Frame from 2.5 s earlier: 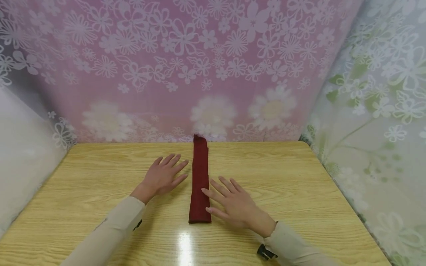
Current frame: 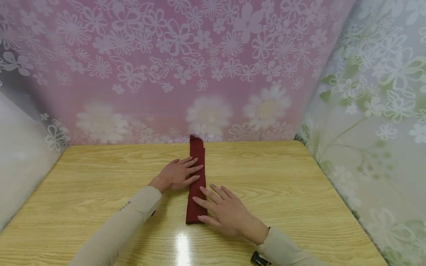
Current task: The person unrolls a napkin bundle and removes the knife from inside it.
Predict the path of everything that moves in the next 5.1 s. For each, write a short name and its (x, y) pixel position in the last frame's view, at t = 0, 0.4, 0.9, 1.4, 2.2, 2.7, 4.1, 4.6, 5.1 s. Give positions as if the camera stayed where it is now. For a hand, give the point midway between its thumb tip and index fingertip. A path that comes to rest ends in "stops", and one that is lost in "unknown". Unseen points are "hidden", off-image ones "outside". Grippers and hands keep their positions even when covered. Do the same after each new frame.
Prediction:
right hand: (201, 207) (198, 206) (197, 204) (196, 210) (194, 217) (194, 216) (196, 213) (198, 211) (203, 208)

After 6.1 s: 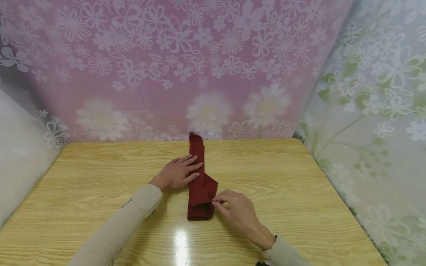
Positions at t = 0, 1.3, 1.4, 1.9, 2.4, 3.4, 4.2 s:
right hand: (217, 202) (230, 205) (231, 206) (233, 208) (235, 209) (237, 208) (243, 201)

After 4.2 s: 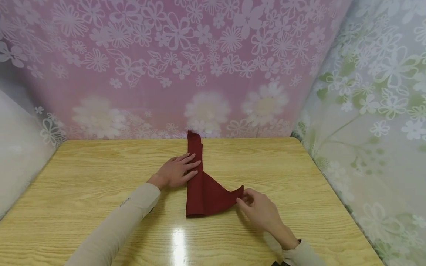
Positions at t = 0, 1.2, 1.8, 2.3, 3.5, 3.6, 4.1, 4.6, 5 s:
right hand: (242, 199) (249, 206) (247, 201) (241, 194) (240, 202) stops

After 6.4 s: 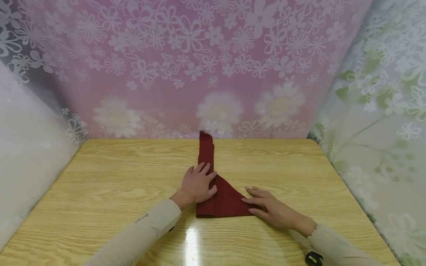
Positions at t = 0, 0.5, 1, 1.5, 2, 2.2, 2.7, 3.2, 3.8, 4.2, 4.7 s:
dark red cloth napkin: (217, 196) (216, 196) (215, 194) (211, 193) (209, 192) (208, 192) (207, 191) (206, 191) (206, 191) (207, 190) (212, 194)
left hand: (221, 179) (218, 178) (215, 177) (210, 179) (207, 179) (205, 179) (203, 179) (200, 178) (199, 178) (201, 172) (217, 181)

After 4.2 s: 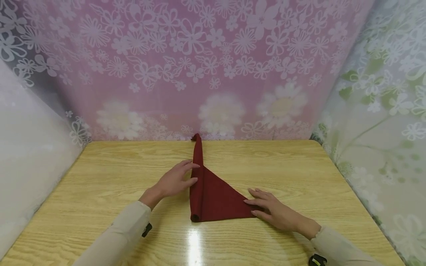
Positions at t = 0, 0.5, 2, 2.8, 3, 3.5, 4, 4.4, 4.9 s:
left hand: (203, 173) (219, 182) (203, 184) (197, 185) (197, 186) (197, 186) (201, 181) stops

